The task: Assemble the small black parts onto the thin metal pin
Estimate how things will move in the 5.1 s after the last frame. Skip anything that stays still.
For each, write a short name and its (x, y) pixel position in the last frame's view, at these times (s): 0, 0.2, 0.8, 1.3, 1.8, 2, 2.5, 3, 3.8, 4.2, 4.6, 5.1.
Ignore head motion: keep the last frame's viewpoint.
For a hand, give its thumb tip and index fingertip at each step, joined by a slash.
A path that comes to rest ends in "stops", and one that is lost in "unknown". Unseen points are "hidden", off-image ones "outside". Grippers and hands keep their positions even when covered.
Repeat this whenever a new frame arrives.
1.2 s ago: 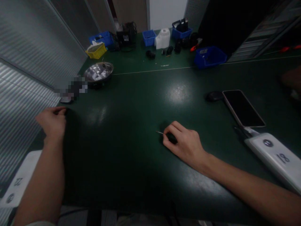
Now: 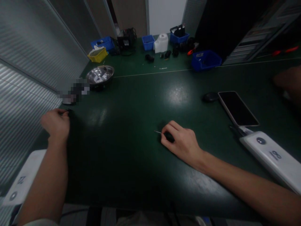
black-handled tool with thin metal pin: (167, 136) (167, 136) (166, 137) (165, 139) (164, 141) (164, 140) (166, 137) (167, 137) stops
small black part with green insert: (66, 112) (82, 103) (149, 132) (151, 135) (153, 139) (154, 137) (154, 135) (154, 132) (152, 130) (111, 107) (66, 114) (66, 114)
left hand: (69, 113)/(65, 112) (83, 105)/(80, 103) (147, 136)/(149, 134) (149, 139)/(154, 134) (152, 141)/(156, 139) (150, 140)/(156, 136) (144, 136)/(156, 131) (150, 140)/(157, 136) (150, 138)/(155, 132) (112, 110)/(111, 103) (66, 113)/(64, 113) (68, 113)/(65, 113)
right hand: (164, 134)/(164, 134) (164, 135)/(164, 134) (162, 136)/(162, 136) (161, 138)/(159, 138) (159, 141)/(158, 141) (159, 140)/(158, 139) (163, 135)/(162, 135) stops

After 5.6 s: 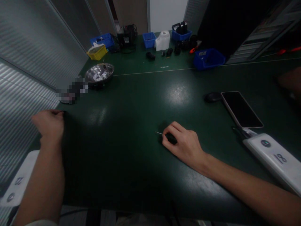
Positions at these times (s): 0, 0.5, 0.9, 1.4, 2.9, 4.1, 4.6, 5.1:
black-handled tool with thin metal pin: (169, 137) (169, 136) (168, 135) (168, 136) (164, 142) (167, 139) stops
small black part with green insert: (63, 113) (63, 113) (99, 102) (150, 132) (152, 138) hidden (151, 137) (104, 118)
left hand: (65, 113)/(62, 116) (66, 113)/(61, 118) (99, 106)/(97, 103) (148, 137)/(149, 135) (148, 141)/(155, 137) (143, 139)/(157, 133) (144, 141)/(152, 138) (130, 124)/(136, 119)
right hand: (165, 136)/(165, 136) (165, 136)/(164, 134) (170, 138)/(167, 141) (164, 136)/(170, 140) (160, 142)/(158, 142) (162, 139)/(160, 138) (164, 136)/(163, 136) (164, 137)/(163, 136)

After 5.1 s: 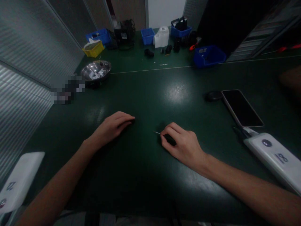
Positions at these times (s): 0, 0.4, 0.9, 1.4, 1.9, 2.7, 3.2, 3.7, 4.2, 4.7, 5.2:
small black part with green insert: (101, 118) (71, 107) (67, 109) (68, 109) (70, 108) (148, 133) (150, 136) (153, 139) (153, 133) (152, 136) (84, 104)
left hand: (129, 124)/(135, 119) (73, 108)/(71, 104) (67, 110)/(66, 106) unknown

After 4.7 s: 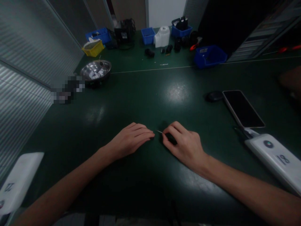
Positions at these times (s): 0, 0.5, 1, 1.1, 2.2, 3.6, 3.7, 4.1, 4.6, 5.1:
black-handled tool with thin metal pin: (169, 136) (169, 137) (169, 137) (170, 137) (169, 137) (170, 138) (169, 139) (167, 140) (166, 143) (165, 142)
small black part with green insert: (152, 137) (83, 104) (59, 112) (60, 113) (58, 112) (147, 132) (148, 135) (149, 135) (150, 138) (153, 139)
left hand: (147, 141)/(155, 136) (84, 106)/(83, 102) (63, 111)/(61, 110) (60, 111)/(58, 110) (59, 112)/(57, 112) (144, 135)/(143, 133) (148, 139)/(148, 136) (147, 139)/(151, 133) (149, 143)/(153, 139) (150, 144)/(157, 137)
right hand: (164, 135)/(165, 135) (165, 136)/(165, 135) (165, 136)/(165, 135) (165, 136)/(165, 135) (165, 136)/(165, 136) (166, 137)/(165, 137) (165, 138)/(164, 138) (163, 139)/(161, 139) (161, 143)/(160, 142) (161, 142)/(159, 141)

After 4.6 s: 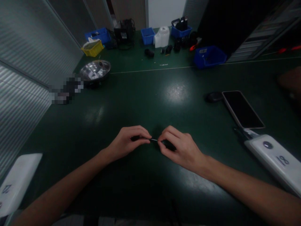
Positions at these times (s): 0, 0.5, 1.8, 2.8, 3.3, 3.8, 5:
small black part with green insert: (150, 139) (152, 140) hidden (71, 104) (71, 105) hidden (72, 104)
left hand: (149, 143)/(153, 139) (150, 145)/(156, 138) (145, 137)/(152, 132) (71, 107)/(69, 103) (71, 107)/(69, 104) unknown
right hand: (161, 144)/(159, 143) (161, 143)/(158, 142) (164, 137)/(164, 137) stops

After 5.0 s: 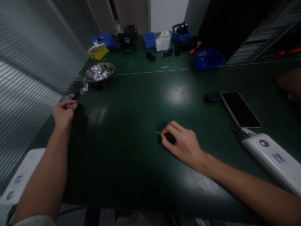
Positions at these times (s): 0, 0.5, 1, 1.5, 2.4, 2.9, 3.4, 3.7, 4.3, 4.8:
black-handled tool with thin metal pin: (168, 136) (168, 135) (167, 138) (166, 140) (165, 139) (168, 137) (169, 133) stops
small black part with green insert: (78, 104) (147, 130) (147, 132) (151, 135) (154, 136) (153, 132) (153, 133) (154, 135) (94, 104) (81, 105)
left hand: (79, 105)/(76, 102) (145, 130)/(146, 127) (148, 136)/(152, 131) (148, 139)/(154, 135) (148, 140)/(157, 132) (146, 139)/(155, 131) (148, 137)/(157, 133) (149, 139)/(158, 135) (94, 106)/(94, 102) (81, 107)/(80, 104)
right hand: (164, 135)/(163, 135) (164, 134)/(164, 135) (163, 137)/(162, 137) (162, 139)/(160, 139) (162, 138)/(160, 137) (164, 135)/(164, 135) (165, 132)/(165, 132) stops

